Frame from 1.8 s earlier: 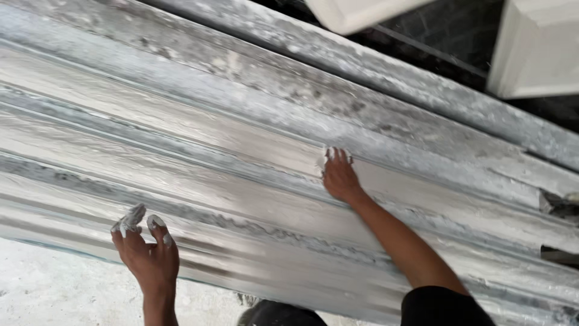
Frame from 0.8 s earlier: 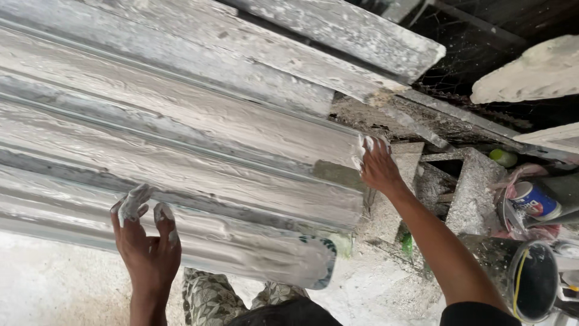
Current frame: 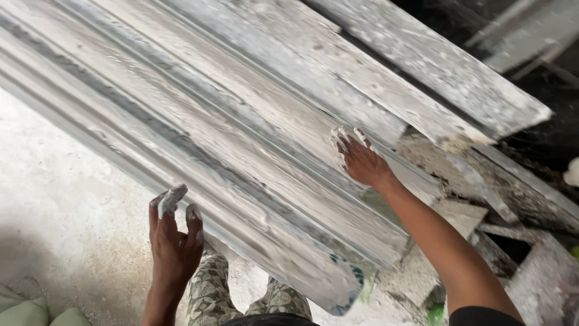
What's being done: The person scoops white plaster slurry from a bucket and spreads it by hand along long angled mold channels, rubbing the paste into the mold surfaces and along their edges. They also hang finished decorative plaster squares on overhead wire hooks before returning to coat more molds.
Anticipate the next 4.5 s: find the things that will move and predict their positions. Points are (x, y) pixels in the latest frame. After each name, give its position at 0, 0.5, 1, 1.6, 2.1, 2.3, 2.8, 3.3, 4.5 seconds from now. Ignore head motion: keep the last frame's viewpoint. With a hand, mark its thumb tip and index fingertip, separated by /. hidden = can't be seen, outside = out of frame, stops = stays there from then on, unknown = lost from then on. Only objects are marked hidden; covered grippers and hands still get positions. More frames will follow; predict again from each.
left hand: (190, 210)/(181, 188) (76, 146)/(67, 124) outside outside outside outside outside outside outside
right hand: (344, 162)/(340, 143) (251, 93)/(247, 68) (125, 9)/outside outside outside outside outside outside outside

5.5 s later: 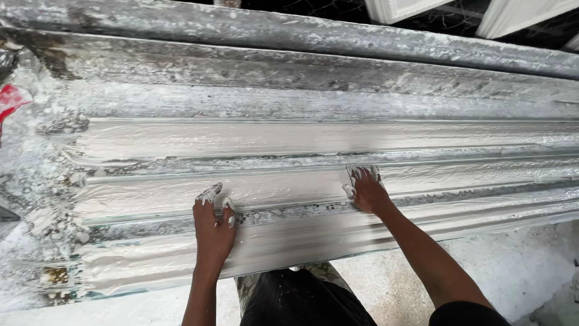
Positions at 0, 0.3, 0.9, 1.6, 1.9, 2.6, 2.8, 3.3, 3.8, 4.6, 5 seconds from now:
left hand: (226, 209)/(220, 187) (263, 206)/(257, 187) (352, 223)/(338, 211) (288, 273)/(269, 265) (214, 274)/(197, 262) (321, 166)/(317, 148) (361, 165)/(361, 142) (348, 167)/(344, 150) (353, 173)/(350, 154) (346, 175)/(344, 157) (394, 163)/(386, 145)
right hand: (353, 193)/(354, 174) (373, 190)/(374, 172) (432, 191)/(424, 171) (282, 191)/(268, 175) (257, 148)/(257, 150) (525, 44)/(529, 37) outside outside outside outside outside

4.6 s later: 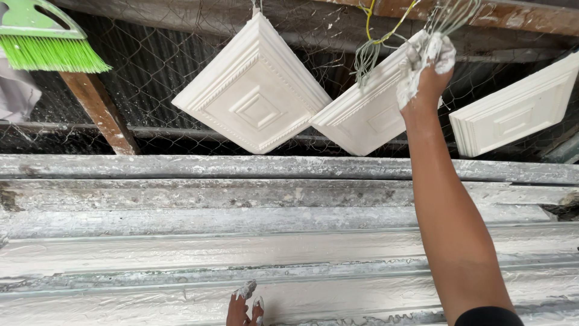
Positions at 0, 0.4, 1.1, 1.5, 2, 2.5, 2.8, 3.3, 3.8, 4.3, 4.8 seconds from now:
bunch of bent wire loops: (448, 20) (415, 81) (331, 191) (289, 222) (278, 249) (288, 257) (299, 258) (208, 311) outside outside outside
bent wire hook: hidden hidden hidden hidden hidden (389, 47) outside (247, 286) outside (34, 283) (4, 277)
left hand: (257, 300)/(254, 279) (276, 280)/(271, 260) (327, 202)/(330, 199) (286, 223)/(290, 227) (275, 251)/(279, 256) (284, 261)/(287, 265) (294, 260)/(300, 251) (201, 320)/(202, 313) outside outside outside
right hand: (432, 42)/(437, 38) (405, 99)/(406, 98) (346, 210)/(339, 203) (335, 190)/(330, 192) (371, 59)/(376, 59) (391, 47)/(400, 45) outside (241, 281)/(238, 279) outside (51, 281)/(50, 275) (15, 272)/(17, 273)

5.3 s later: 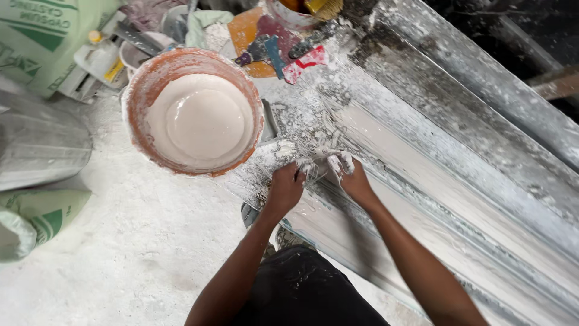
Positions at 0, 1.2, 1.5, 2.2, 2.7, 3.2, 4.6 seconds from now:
bunch of bent wire loops: (312, 168) (292, 186) (287, 189) (265, 202) (279, 205) (270, 203) hidden
left hand: (302, 173)/(299, 173) (293, 185)/(293, 183) (277, 188)/(276, 187) (254, 201)/(255, 199) (272, 208)/(272, 207) (259, 200)/(257, 197) (278, 222)/(282, 216)
right hand: (334, 165)/(333, 154) (304, 201)/(301, 188) (303, 192)/(300, 190) (295, 159)/(294, 148) (287, 210)/(290, 206) (277, 209)/(281, 200) (317, 238)/(320, 229)

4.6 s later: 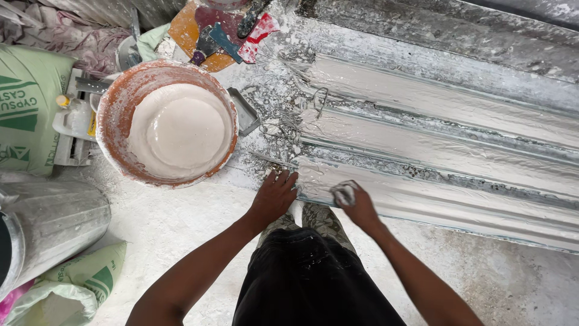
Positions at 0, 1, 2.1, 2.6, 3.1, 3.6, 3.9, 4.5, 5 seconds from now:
left hand: (291, 197)/(293, 190) (297, 191)/(294, 190) (287, 162)/(290, 158) (282, 163)/(277, 162) (283, 166)/(274, 160) (282, 174)/(288, 167) (291, 175)/(294, 173) (304, 174)/(301, 172) (305, 178)/(303, 171)
right hand: (335, 198)/(335, 189) (348, 206)/(344, 196) (308, 167)/(311, 154) (292, 172)/(294, 165) (315, 156)/(316, 149) (312, 180)/(314, 168) (322, 186)/(319, 174) (356, 198)/(359, 178) (334, 187)/(329, 179)

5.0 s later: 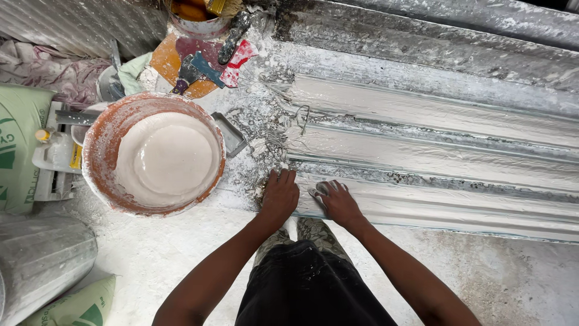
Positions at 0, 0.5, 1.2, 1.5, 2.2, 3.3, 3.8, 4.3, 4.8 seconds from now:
bent wire hook: (302, 119) (302, 119) (305, 119) (292, 90) (298, 110) (287, 130) (307, 138) (305, 140) (308, 144)
left hand: (294, 193)/(291, 186) (285, 170)/(281, 164) (270, 170)/(260, 167) (263, 178)/(257, 177) (273, 144)/(268, 139) (274, 136)/(262, 132) (278, 143)/(269, 139) (291, 161)/(289, 162) (300, 160)/(294, 153)
right hand: (323, 200)/(317, 192) (341, 201)/(336, 193) (306, 123)/(305, 115) (287, 88)/(292, 81) (297, 111)/(291, 104) (292, 137)/(289, 133) (307, 141)/(310, 135) (305, 146)/(307, 132) (306, 146)/(318, 137)

